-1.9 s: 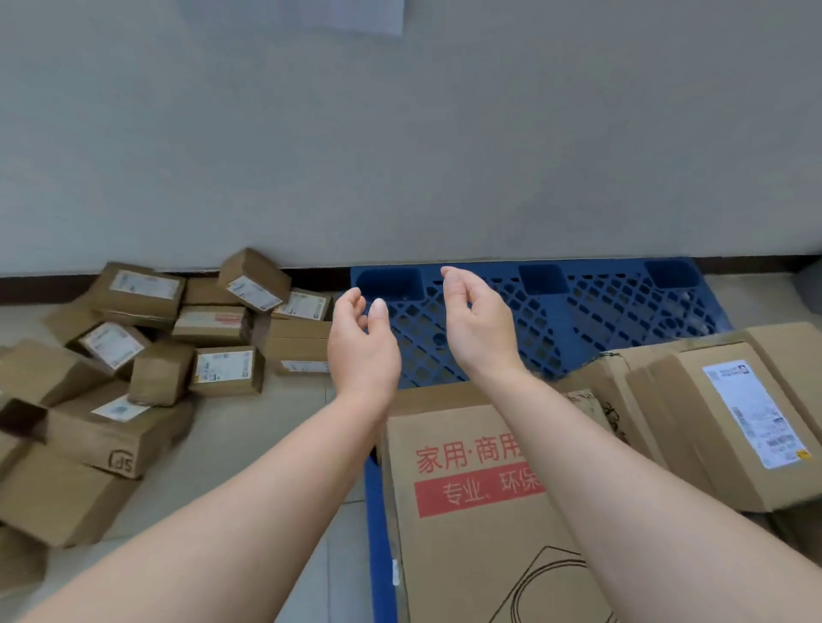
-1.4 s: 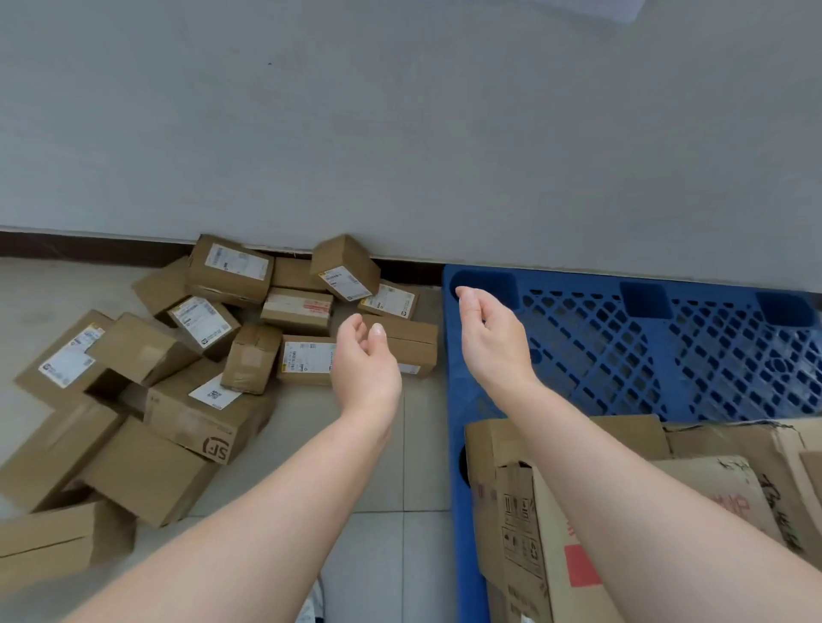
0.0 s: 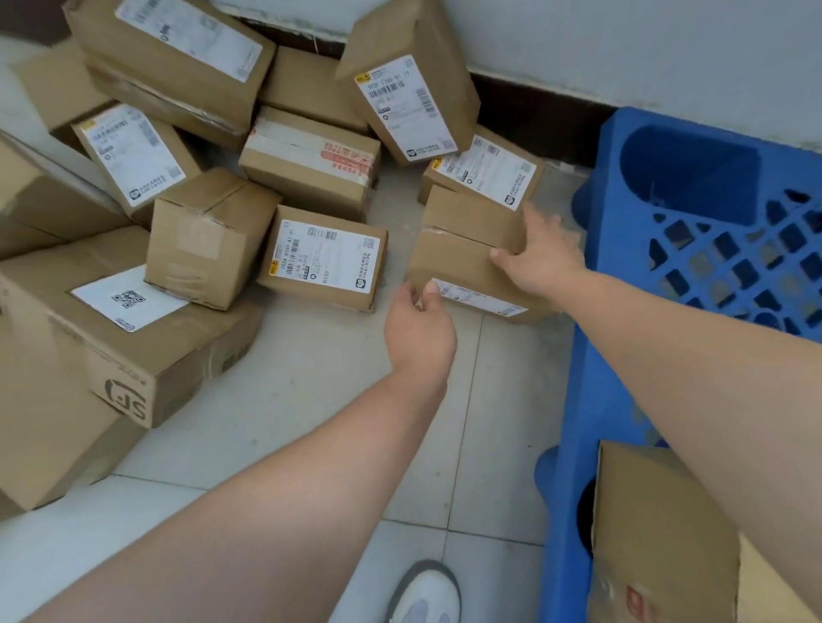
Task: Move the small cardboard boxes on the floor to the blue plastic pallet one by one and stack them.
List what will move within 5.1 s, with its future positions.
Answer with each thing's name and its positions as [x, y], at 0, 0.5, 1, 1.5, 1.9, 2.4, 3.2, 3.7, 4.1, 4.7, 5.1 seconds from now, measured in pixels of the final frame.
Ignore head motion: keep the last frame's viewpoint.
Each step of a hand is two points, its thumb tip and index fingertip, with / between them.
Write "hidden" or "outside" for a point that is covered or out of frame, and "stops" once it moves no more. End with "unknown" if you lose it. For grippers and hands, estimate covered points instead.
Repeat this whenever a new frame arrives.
brown cardboard box with side label: [478, 257] [418, 362] [423, 364] [463, 369] [729, 465] hidden hidden hidden hidden hidden hidden
left hand: [425, 283]/[422, 281] [440, 316]/[357, 322] [412, 319]/[356, 300] [393, 252]/[393, 279] unknown
right hand: [492, 246]/[522, 202] [447, 315]/[447, 341] [477, 326]/[482, 306] [578, 321]/[565, 281] outside unknown

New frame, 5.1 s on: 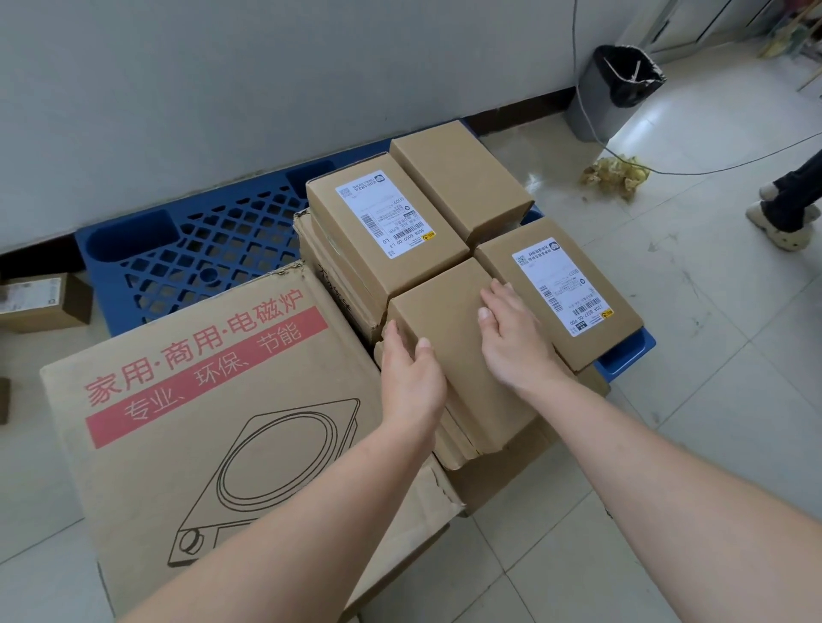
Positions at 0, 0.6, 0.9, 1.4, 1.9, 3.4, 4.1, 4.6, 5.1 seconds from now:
left hand: [420, 337]/[399, 309] [322, 284]/[310, 268] [175, 265]/[177, 252] outside outside outside outside outside outside
right hand: [483, 308]/[482, 287] [401, 268]/[399, 253] [270, 236]/[279, 223] outside outside outside outside outside outside

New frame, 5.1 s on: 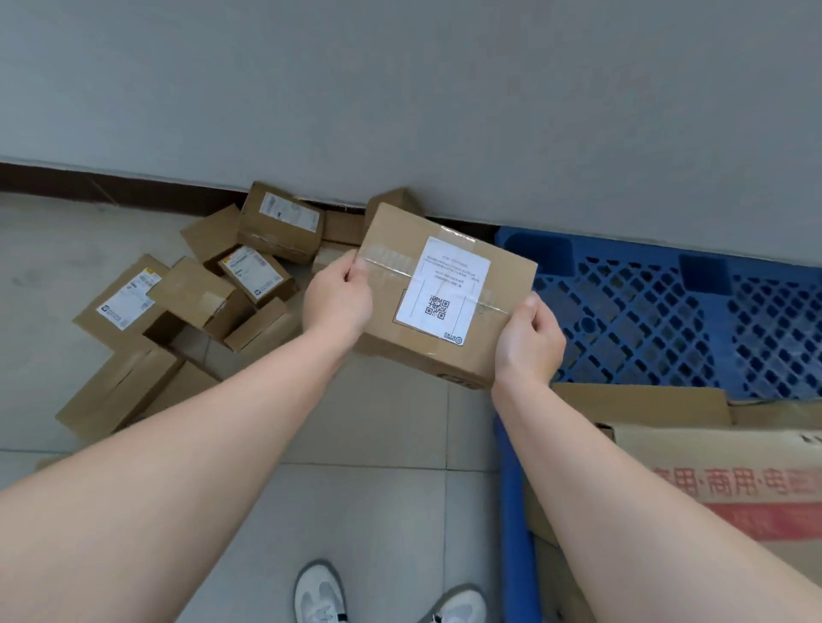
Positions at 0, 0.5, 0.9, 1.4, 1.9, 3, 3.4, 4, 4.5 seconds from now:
SF cardboard box with QR label: [441, 295] [667, 335] [818, 417] outside outside outside outside stops
left hand: [352, 256]/[376, 256] [607, 271]/[608, 259] [783, 332]/[803, 339] outside outside outside outside outside [521, 190]/[545, 206]
right hand: [535, 298]/[511, 300] [808, 362]/[796, 338] outside outside outside outside outside outside [722, 229]/[687, 228]

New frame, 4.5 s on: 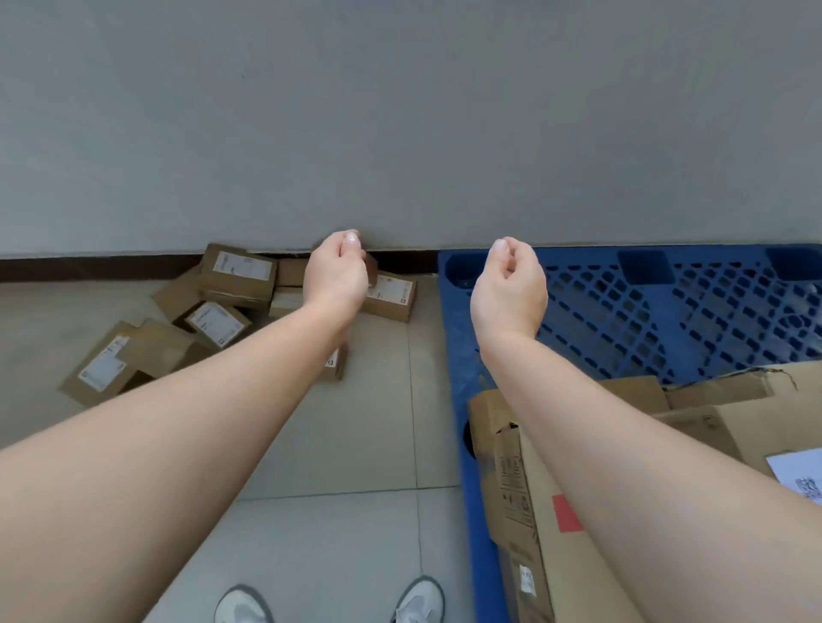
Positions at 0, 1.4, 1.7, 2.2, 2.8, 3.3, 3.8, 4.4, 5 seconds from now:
plain brown cardboard box: [151, 457] [151, 457] [151, 457] [172, 463] [153, 406] [273, 317] [591, 419] outside outside
left hand: [345, 234]/[368, 243] [60, 489]/[82, 475] [128, 500]/[148, 490] [148, 489]/[138, 485] [105, 429]/[96, 411] [220, 319]/[215, 289] [509, 388]/[493, 339] outside outside
right hand: [507, 241]/[495, 243] [121, 398]/[137, 392] [165, 421]/[177, 422] [192, 432]/[198, 428] [198, 376]/[196, 374] [351, 292]/[358, 282] [694, 408]/[654, 389] outside outside

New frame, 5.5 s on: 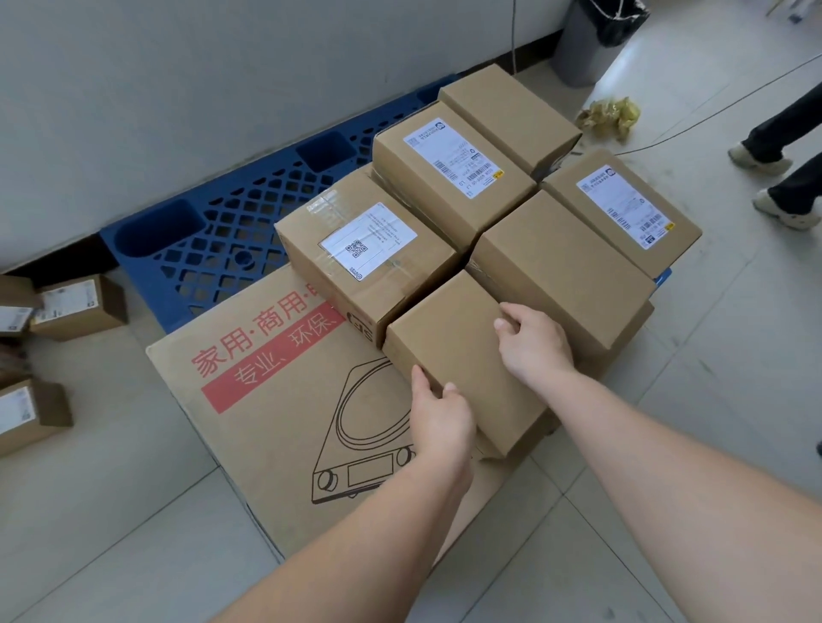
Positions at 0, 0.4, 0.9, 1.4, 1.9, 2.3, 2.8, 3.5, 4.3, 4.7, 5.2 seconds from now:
plain brown cardboard box: [465, 360] [458, 365] [457, 338] stops
left hand: [449, 389]/[434, 362] [426, 374]/[413, 341] [184, 281]/[183, 278] outside outside outside outside outside outside outside outside
right hand: [502, 317]/[504, 300] [489, 310]/[489, 292] [301, 226]/[298, 260] outside outside unknown

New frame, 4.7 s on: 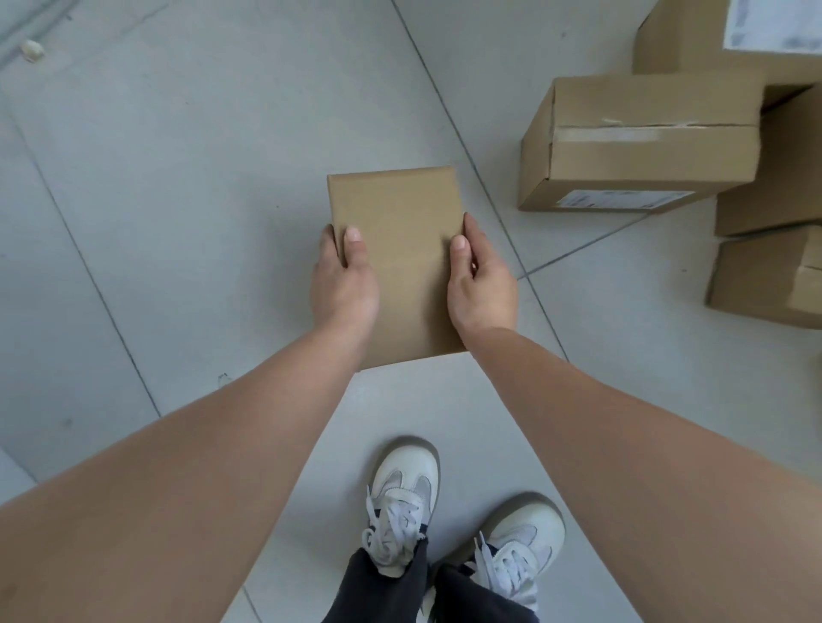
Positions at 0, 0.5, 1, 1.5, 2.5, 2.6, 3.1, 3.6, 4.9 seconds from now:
brown cardboard box with dark seam: [402, 267] [662, 202] hidden hidden hidden hidden hidden hidden hidden
left hand: [345, 227]/[328, 222] [581, 73]/[510, 31] unknown
right hand: [461, 237]/[468, 213] outside unknown

